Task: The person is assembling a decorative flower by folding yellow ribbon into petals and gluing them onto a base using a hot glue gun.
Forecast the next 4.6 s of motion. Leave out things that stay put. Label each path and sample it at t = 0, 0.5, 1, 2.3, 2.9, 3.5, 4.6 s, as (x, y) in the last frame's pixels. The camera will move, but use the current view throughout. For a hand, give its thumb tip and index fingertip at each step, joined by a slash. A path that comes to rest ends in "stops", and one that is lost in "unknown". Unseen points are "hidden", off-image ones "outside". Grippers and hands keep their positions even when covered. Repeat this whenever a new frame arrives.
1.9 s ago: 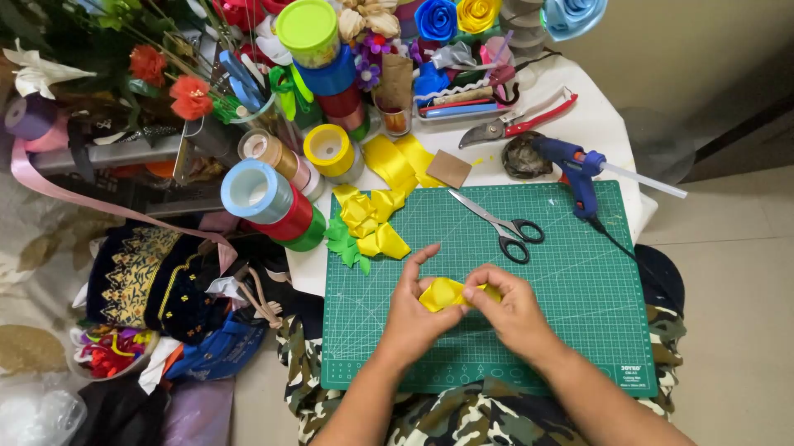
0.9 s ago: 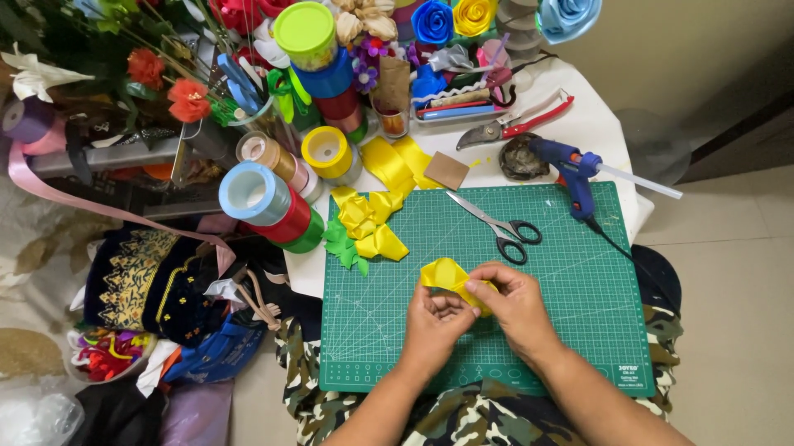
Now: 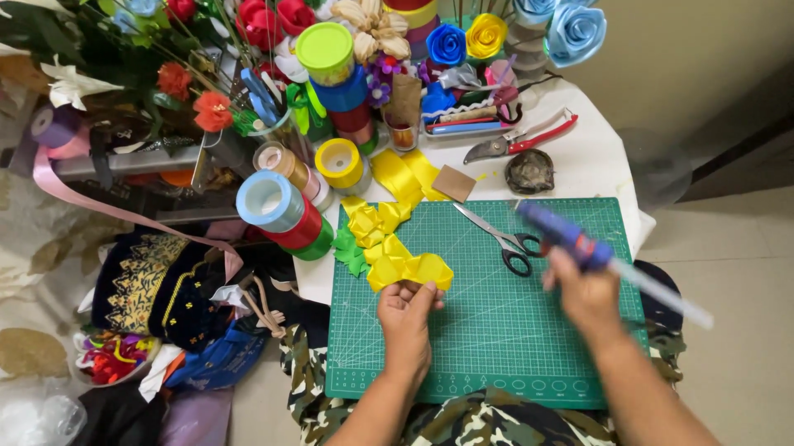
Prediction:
chain of yellow ribbon petals: (411, 270) (410, 271) (414, 275) (383, 267) (330, 268) (373, 268) (413, 278)
blue hot glue gun: (568, 237) (511, 332) (512, 331) (570, 186) (577, 178) stops
folded yellow ribbon petal: (396, 249) (396, 249) (396, 249) (396, 249) (396, 249) (455, 261) (474, 296)
left hand: (431, 283)/(420, 281) (430, 285)/(414, 285) (438, 288)/(426, 271) (403, 279)/(390, 272) (348, 271)/(342, 271) (394, 274)/(386, 268) (450, 293)/(433, 276)
right hand: (552, 253)/(549, 249) (503, 346)/(503, 340) (504, 349)/(508, 345) (561, 198)/(571, 195) (473, 254)/(478, 248) (454, 262)/(451, 251) (461, 292)/(468, 292)

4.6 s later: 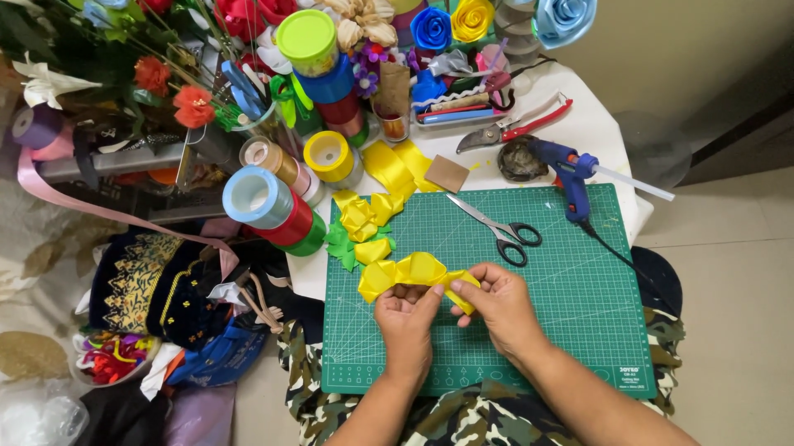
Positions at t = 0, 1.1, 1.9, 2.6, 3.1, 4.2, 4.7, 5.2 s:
chain of yellow ribbon petals: (402, 271) (412, 272) (399, 260) (370, 263) (372, 260) (383, 265) stops
blue hot glue gun: (567, 165) (567, 165) (567, 165) (567, 165) (567, 165) (520, 325) (511, 317) (507, 321)
left hand: (440, 286)/(422, 269) (445, 289)/(423, 273) (434, 288)/(407, 285) (398, 282)/(371, 267) (396, 280)/(370, 279) (415, 281)/(391, 288) (421, 283)/(396, 277) (418, 283)/(393, 279)
right hand: (451, 284)/(458, 284) (452, 282)/(450, 281) (490, 263)/(491, 240) (485, 245)/(488, 252) (728, 280)/(758, 254) (512, 344)/(516, 323) (504, 336)/(512, 315) (501, 340)/(508, 322)

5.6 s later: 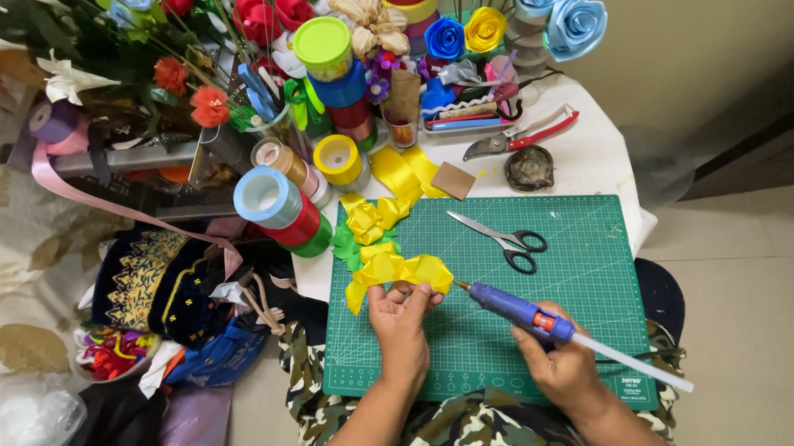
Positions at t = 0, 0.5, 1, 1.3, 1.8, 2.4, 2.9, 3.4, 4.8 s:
chain of yellow ribbon petals: (396, 269) (396, 269) (342, 264) (306, 266) (319, 269) (395, 270) (399, 272) (401, 275) (406, 273)
blue hot glue gun: (524, 312) (526, 303) (574, 173) stops
folded yellow ribbon petal: (377, 250) (377, 250) (377, 250) (377, 250) (391, 244) (458, 299) stops
left hand: (423, 285)/(402, 285) (422, 285)/(400, 285) (366, 275)/(342, 273) (328, 273)/(306, 281) (345, 277)/(320, 279) (414, 285)/(391, 272) (423, 289)/(390, 264) (434, 292)/(388, 263) (440, 294)/(400, 258)
right hand: (514, 335)/(519, 320) (519, 323)/(524, 308) (567, 185)/(578, 183) (561, 231)/(574, 237) (390, 249)/(392, 242) (454, 291)/(455, 287) (450, 292)/(453, 289) (448, 298)/(447, 286) (448, 289)/(443, 278)

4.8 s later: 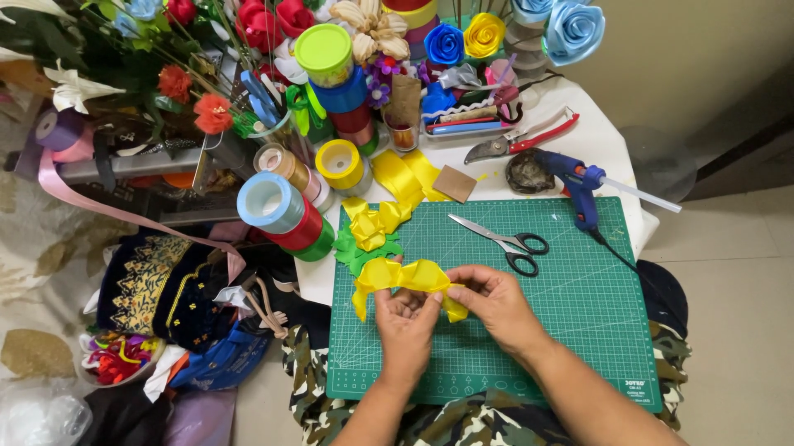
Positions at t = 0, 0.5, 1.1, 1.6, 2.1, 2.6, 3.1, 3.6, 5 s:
chain of yellow ribbon petals: (406, 275) (427, 279) (402, 265) (394, 264) (428, 273) (433, 279) (432, 279) (407, 276) (404, 286)
blue hot glue gun: (576, 176) (576, 176) (576, 176) (571, 173) (529, 255) (537, 272) (529, 276) (567, 306) (549, 369)
left hand: (439, 295)/(400, 260) (455, 309)/(417, 255) (428, 291)/(401, 287) (420, 285)/(397, 283) (457, 296)/(434, 291) (471, 309)/(442, 291) (474, 308)/(442, 290) (444, 297)/(395, 258) (447, 307)/(392, 263)
right hand: (448, 290)/(443, 279) (456, 285)/(450, 275) (561, 239)/(554, 229) (562, 187)/(571, 187) (490, 290)/(503, 266) (491, 306)/(505, 275) (487, 311)/(501, 276) (551, 314)/(541, 286) (536, 376)/(539, 366)

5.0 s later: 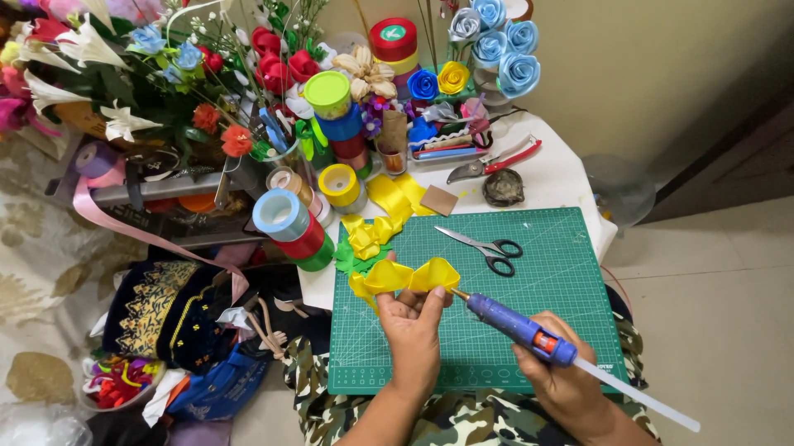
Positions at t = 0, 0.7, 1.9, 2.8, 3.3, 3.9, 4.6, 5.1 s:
chain of yellow ribbon petals: (402, 278) (397, 280) (339, 287) (365, 281) (392, 284) (412, 284) (418, 289) (418, 288)
blue hot glue gun: (522, 330) (534, 268) (532, 191) stops
folded yellow ribbon petal: (385, 229) (385, 229) (387, 225) (437, 253) (463, 304) stops
left hand: (439, 292)/(390, 260) (426, 293)/(382, 265) (365, 287)/(329, 278) (388, 286)/(366, 280) (422, 291)/(383, 270) (439, 299)/(401, 271) (452, 304)/(406, 272) (451, 304)/(406, 271)
right hand: (516, 347)/(519, 341) (528, 286)/(537, 284) (391, 230)/(397, 216) (445, 259)/(441, 254) (462, 305)/(474, 274) (460, 303)/(465, 274) (457, 307)/(459, 281) (454, 303)/(455, 296)

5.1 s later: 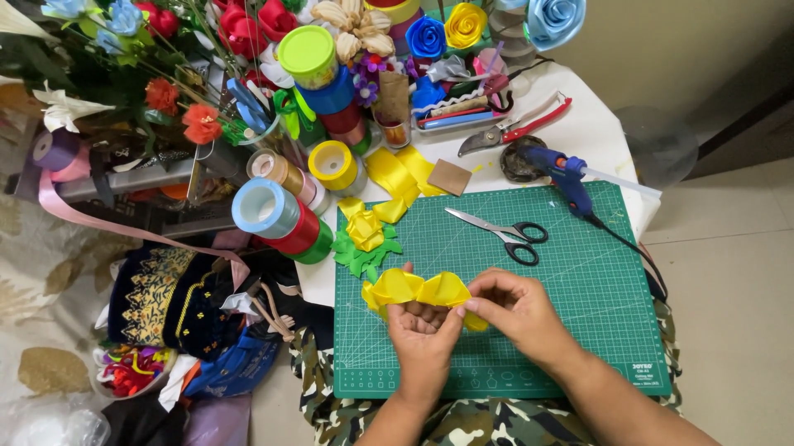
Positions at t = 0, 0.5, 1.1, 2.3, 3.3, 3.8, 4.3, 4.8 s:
chain of yellow ribbon petals: (423, 289) (422, 287) (423, 274) (387, 274) (389, 276) (374, 277) (333, 280) (320, 289)
blue hot glue gun: (560, 167) (560, 167) (560, 167) (502, 328) (504, 323) (558, 163) stops
left hand: (462, 308)/(409, 268) (462, 308)/(417, 266) (457, 310)/(409, 260) (421, 290)/(390, 295) (422, 291)/(392, 292) (403, 291)/(373, 284) (357, 288)/(332, 293) (349, 295)/(321, 295)
right hand: (465, 306)/(466, 299) (466, 301)/(466, 302) (477, 289)/(471, 270) (502, 348)/(501, 329) (500, 341)/(506, 337) (551, 177)/(566, 174) (553, 208)/(607, 187) (370, 235)/(361, 219)

